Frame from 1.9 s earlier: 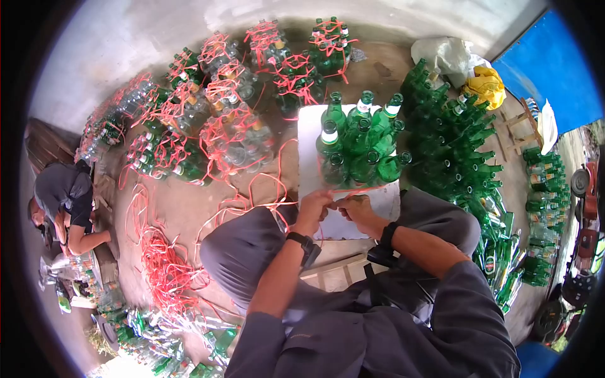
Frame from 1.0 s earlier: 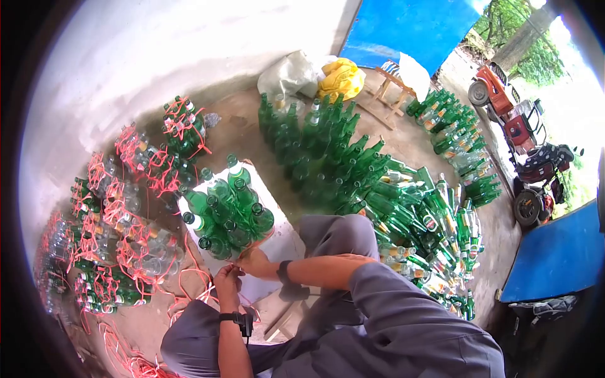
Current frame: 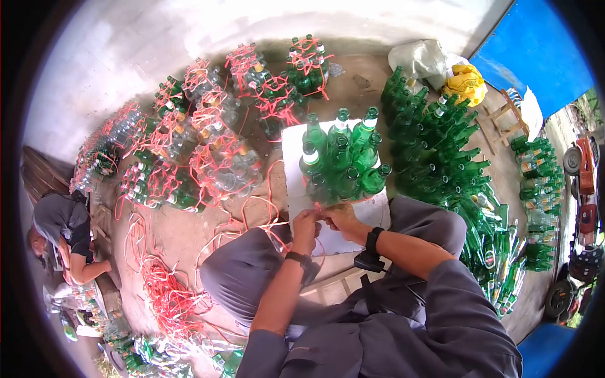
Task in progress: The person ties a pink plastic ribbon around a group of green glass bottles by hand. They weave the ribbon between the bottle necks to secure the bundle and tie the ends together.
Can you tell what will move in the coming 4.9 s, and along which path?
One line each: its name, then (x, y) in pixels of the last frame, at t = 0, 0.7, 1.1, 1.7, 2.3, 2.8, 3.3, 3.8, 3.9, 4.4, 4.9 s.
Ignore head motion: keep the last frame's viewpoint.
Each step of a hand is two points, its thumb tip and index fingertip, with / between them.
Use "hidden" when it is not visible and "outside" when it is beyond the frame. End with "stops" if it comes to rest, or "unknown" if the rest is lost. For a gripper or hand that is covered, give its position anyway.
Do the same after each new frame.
pink plastic ribbon: (320, 210) (320, 213) (319, 212) (317, 207) (315, 210) (309, 220) (307, 223) (304, 224) (303, 219) (295, 213) (308, 192)
left hand: (317, 213)/(318, 212) (317, 213)/(316, 215) (317, 213)/(317, 215) (304, 202)/(302, 195) (298, 204)/(297, 199) (314, 240)/(314, 236) (317, 244)/(324, 248) (321, 217)/(328, 220) (327, 220)/(334, 221) (327, 225)/(337, 233) (323, 202)/(338, 218)
right hand: (319, 211)/(322, 212) (321, 214)/(320, 215) (320, 214)/(320, 214) (325, 211)/(326, 212) (322, 216)/(324, 221) (308, 213)/(311, 218) (311, 225)/(313, 229) (313, 234)/(316, 233) (315, 236)/(314, 232) (296, 231)/(289, 223) (311, 193)/(305, 181)

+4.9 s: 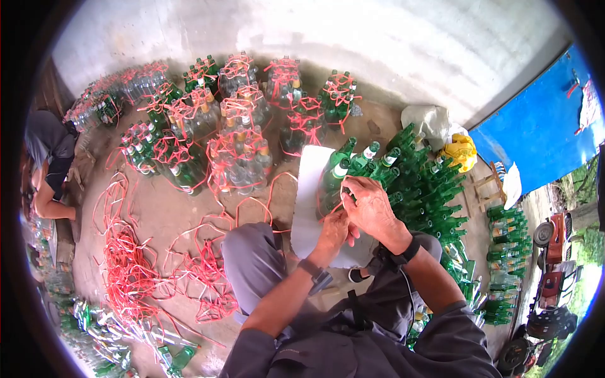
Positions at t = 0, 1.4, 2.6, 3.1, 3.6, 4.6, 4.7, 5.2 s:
pink plastic ribbon: (342, 196) (350, 207) (340, 208) (339, 206) (337, 214) (334, 196) (336, 198) (339, 206)
left hand: (351, 208)/(357, 225) (344, 212)/(341, 208) (352, 195)/(353, 188) (339, 210)/(334, 198) (336, 202)/(336, 206) (322, 191)/(320, 192) (325, 199)/(323, 200) (336, 220)/(338, 225)
right hand: (347, 196)/(346, 185) (348, 232)/(347, 223) (318, 244)/(314, 229) (324, 246)/(316, 232) (360, 225)/(358, 213) (338, 206)/(342, 188) stops

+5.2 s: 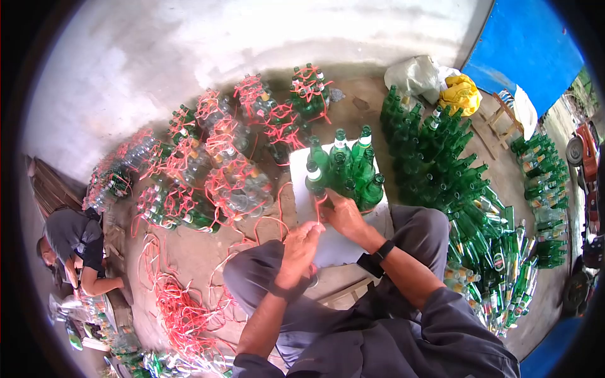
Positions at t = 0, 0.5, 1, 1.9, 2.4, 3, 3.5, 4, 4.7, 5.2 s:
pink plastic ribbon: (319, 210) (323, 221) (300, 235) (264, 225) (325, 162) (371, 155) (399, 158) (381, 162) (347, 202) (339, 201)
left hand: (317, 226)/(322, 229) (334, 242)/(336, 251) (260, 245)/(262, 236) (170, 186)/(170, 184) (266, 127)/(271, 122) (348, 126)/(351, 125) (349, 120)/(347, 119) (315, 128)/(315, 130) (303, 169)/(304, 172) (306, 194)/(306, 197)
right hand: (320, 211)/(324, 190) (322, 215)/(325, 222) (333, 218)/(327, 205) (333, 221)/(323, 220) (337, 234)/(323, 229) (354, 210)/(338, 217) (376, 189)/(356, 204) (377, 188)/(360, 200) (381, 190)/(366, 197) (360, 198)/(348, 208)

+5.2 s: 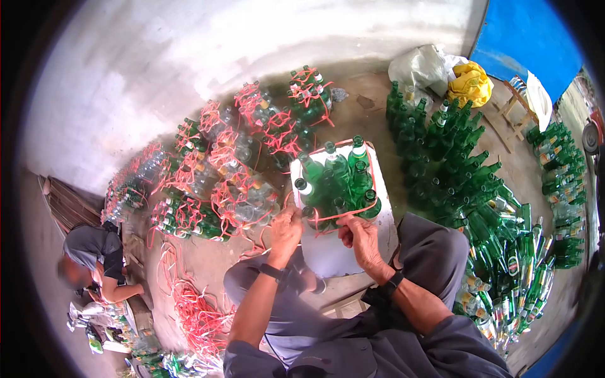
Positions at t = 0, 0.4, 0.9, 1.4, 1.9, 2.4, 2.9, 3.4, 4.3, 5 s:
pink plastic ribbon: (331, 218) (319, 219) (323, 218) (315, 221) (322, 220) (321, 220) (313, 220) stops
green glass bottle: (336, 188) (336, 188) (336, 188) (336, 188) (336, 188) (336, 188) (336, 188) (336, 188) (336, 188) (352, 180)
left hand: (298, 211)/(299, 214) (301, 223)/(304, 228) (307, 225)/(310, 226) (308, 232)/(315, 237) (314, 220)/(305, 210) (306, 212)/(308, 208) (304, 216)/(309, 218) (310, 226)/(316, 234) (315, 226)/(322, 217) (312, 227)/(320, 227)
right hand: (351, 215)/(339, 226) (316, 231)/(322, 219) (317, 225)/(320, 213) (309, 246)/(305, 250) (307, 253)/(306, 258) (316, 269)/(319, 268) (291, 193)/(308, 187) (292, 191)/(312, 189) (287, 195)/(308, 189) (351, 178)/(362, 171)

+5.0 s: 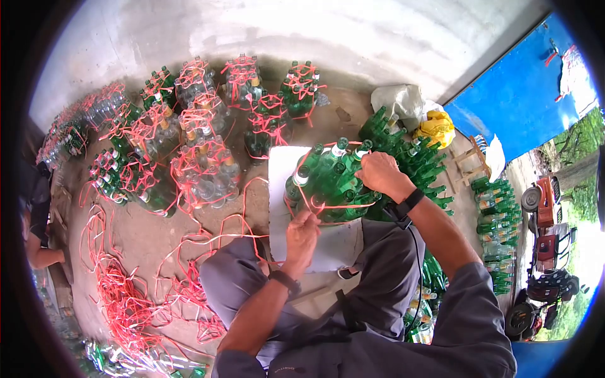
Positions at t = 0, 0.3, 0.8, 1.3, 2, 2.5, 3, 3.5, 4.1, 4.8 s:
green glass bottle: (348, 180) (347, 179) (347, 179) (349, 179) (333, 183) stops
right hand: (358, 176)/(368, 173) (360, 179)/(367, 173) (366, 176)/(368, 173) (370, 174)/(372, 173) (333, 177)/(342, 171) (336, 177)/(348, 169) (344, 177)/(353, 170) (345, 180)/(353, 173) (346, 183)/(356, 176) (349, 184)/(357, 177)

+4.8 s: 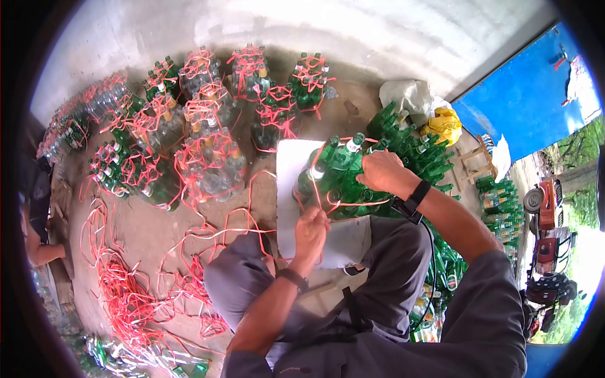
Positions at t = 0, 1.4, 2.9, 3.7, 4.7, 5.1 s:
green glass bottle: (349, 181) (348, 184) (352, 181) (413, 201) (395, 210) (394, 206)
right hand: (362, 181)/(371, 175) (316, 177)/(316, 173) (366, 170)/(365, 171) (419, 194)/(424, 195) (399, 204)/(402, 205) (403, 208)/(408, 209)

